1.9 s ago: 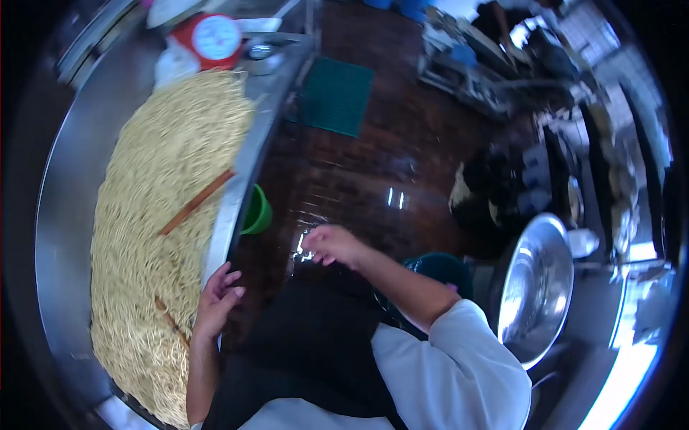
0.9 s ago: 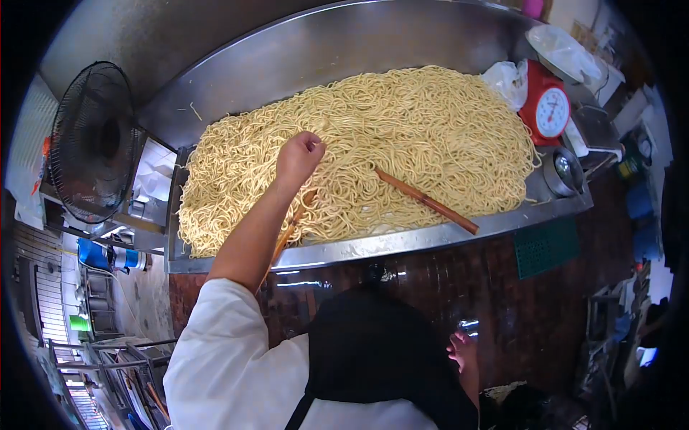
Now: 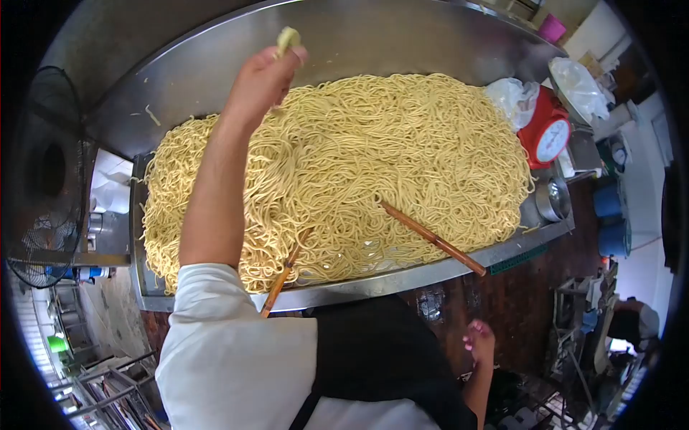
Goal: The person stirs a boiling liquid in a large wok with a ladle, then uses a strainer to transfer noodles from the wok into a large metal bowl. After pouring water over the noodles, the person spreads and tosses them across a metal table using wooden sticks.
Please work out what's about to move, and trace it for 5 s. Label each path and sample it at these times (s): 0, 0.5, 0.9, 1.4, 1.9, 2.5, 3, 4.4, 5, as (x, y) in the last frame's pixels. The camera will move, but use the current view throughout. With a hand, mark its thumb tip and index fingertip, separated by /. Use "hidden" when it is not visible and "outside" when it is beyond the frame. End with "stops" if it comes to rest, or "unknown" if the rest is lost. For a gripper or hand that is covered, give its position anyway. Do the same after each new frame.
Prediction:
long wooden stick: (284, 274) (284, 274) (284, 274) (284, 274) (288, 273) (231, 286) (393, 125) (303, 212) (248, 222)
long wooden stick: (433, 238) (433, 238) (433, 238) (433, 238) (433, 236) (458, 210) (558, 179) (550, 171) (513, 164)
large pile of yellow noodles: (344, 174) (344, 174) (344, 174) (344, 174) (344, 174) (344, 174) (370, 177) (362, 183) (351, 191)
small clump of noodles: (286, 41) (494, 280) (511, 352) hidden hidden hidden hidden hidden hidden
left hand: (302, 56)/(292, 69) (496, 285)/(499, 282) (526, 340)/(520, 328) (479, 301)/(467, 281) (294, 313)/(274, 311) (200, 365)/(200, 361) (415, 132)/(395, 131) (260, 275)/(250, 265) (202, 294)/(199, 302)
right hand: (471, 326)/(471, 324) (471, 294)/(485, 269) (510, 353)/(511, 346) (515, 402)/(519, 401) (485, 270)/(482, 262) (524, 233)/(519, 219) (603, 210)/(599, 201) (604, 191)/(598, 187) (579, 193)/(571, 196)

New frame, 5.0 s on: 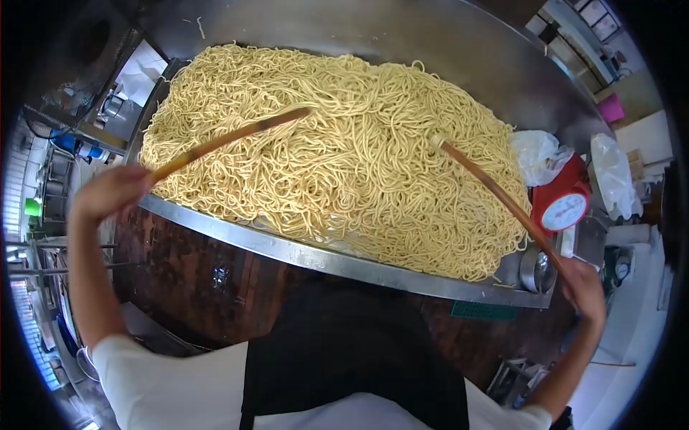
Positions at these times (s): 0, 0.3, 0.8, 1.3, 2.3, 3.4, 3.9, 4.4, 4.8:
long wooden stick: (226, 140) (351, 183) (225, 216) (311, 140) (348, 143) (361, 161) (404, 155) (338, 237) (433, 276)
long wooden stick: (508, 201) (492, 196) (489, 259) (556, 272) (584, 260) (477, 132) (539, 194) (539, 273) (501, 255)
large pile of yellow noodles: (339, 159) (344, 152) (338, 157) (391, 162) (426, 176) (349, 159) (384, 161) (369, 163) (369, 163)
left hand: (153, 179)/(150, 189) (339, 191)/(323, 186) (176, 234)/(170, 231) (227, 160)/(210, 165) (259, 212)/(241, 220) (293, 190)/(279, 182) (361, 156)/(339, 156) (263, 287)/(247, 284) (419, 266)/(403, 239)
right hand: (566, 265)/(556, 265) (506, 212)/(515, 216) (524, 289)/(525, 289) (587, 317)/(583, 313) (609, 314)/(607, 303) (487, 141)/(486, 138) (565, 222)/(566, 229) (589, 326)/(584, 315) (511, 266)/(514, 255)

